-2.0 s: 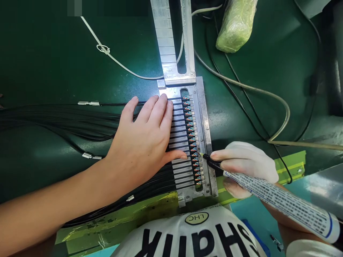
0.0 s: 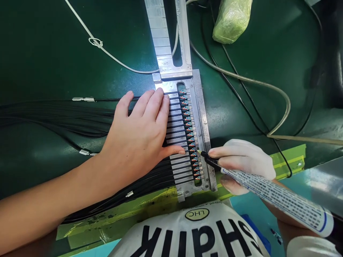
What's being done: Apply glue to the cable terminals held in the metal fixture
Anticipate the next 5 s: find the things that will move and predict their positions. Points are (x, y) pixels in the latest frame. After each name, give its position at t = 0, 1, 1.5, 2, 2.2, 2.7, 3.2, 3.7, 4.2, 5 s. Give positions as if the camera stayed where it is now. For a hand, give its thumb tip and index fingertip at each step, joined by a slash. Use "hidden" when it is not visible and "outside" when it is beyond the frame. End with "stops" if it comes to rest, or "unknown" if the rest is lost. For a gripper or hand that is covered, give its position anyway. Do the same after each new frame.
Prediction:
glue dispenser pen with white printed label: (275, 195) (277, 198) (276, 195) (276, 194) (288, 209) (275, 202) (278, 206) (277, 204) (275, 201) (276, 210)
right hand: (221, 180)/(218, 168) (224, 182)/(220, 172) (222, 179)/(219, 168) (219, 177)/(219, 166) (233, 192)/(227, 177) (221, 185)/(218, 175) (226, 189)/(221, 178) (225, 187)/(220, 175) (221, 184)/(219, 171) (223, 192)/(220, 179)

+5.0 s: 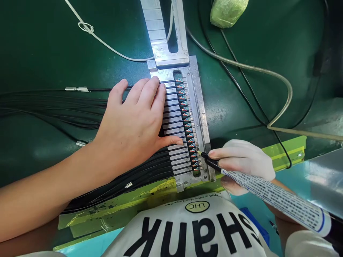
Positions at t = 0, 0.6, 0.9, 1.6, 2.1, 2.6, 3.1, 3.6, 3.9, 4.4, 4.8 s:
glue dispenser pen with white printed label: (274, 196) (277, 199) (276, 199) (274, 194) (288, 211) (274, 203) (277, 207) (277, 206) (276, 204) (275, 202) (287, 222)
left hand: (189, 135)/(176, 85) (190, 135)/(174, 85) (191, 136)/(167, 85) (193, 140)/(167, 85) (190, 138)/(167, 85) (194, 145)/(166, 86) (192, 140)/(171, 86) (193, 145)/(167, 86) (192, 139)/(170, 87) (189, 135)/(172, 86) (195, 145)/(166, 86)
right hand: (221, 180)/(218, 169) (223, 185)/(219, 172) (223, 183)/(219, 171) (224, 182)/(219, 168) (232, 195)/(226, 179) (223, 186)/(219, 175) (225, 191)/(219, 178) (225, 191)/(220, 176) (224, 190)/(220, 176) (223, 187)/(219, 174) (229, 201)/(224, 184)

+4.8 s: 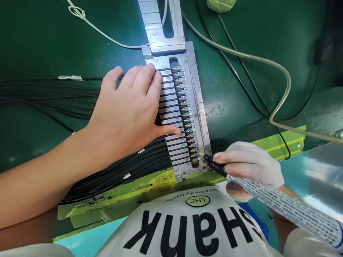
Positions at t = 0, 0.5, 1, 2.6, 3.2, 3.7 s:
glue dispenser pen with white printed label: (285, 204) (272, 195) (274, 199) (275, 208) stops
left hand: (191, 132)/(162, 75) (191, 130)/(163, 76) (183, 129)/(169, 73) stops
right hand: (227, 187)/(222, 172) (222, 182)/(218, 168) (225, 186)/(219, 171) (227, 195)/(222, 178) unknown

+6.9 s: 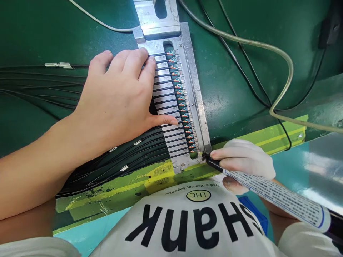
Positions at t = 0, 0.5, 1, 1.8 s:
glue dispenser pen with white printed label: (274, 193) (274, 193) (275, 196) (326, 200)
right hand: (226, 183)/(219, 167) (224, 180)/(219, 166) (226, 184)/(220, 170) (245, 191)/(241, 171)

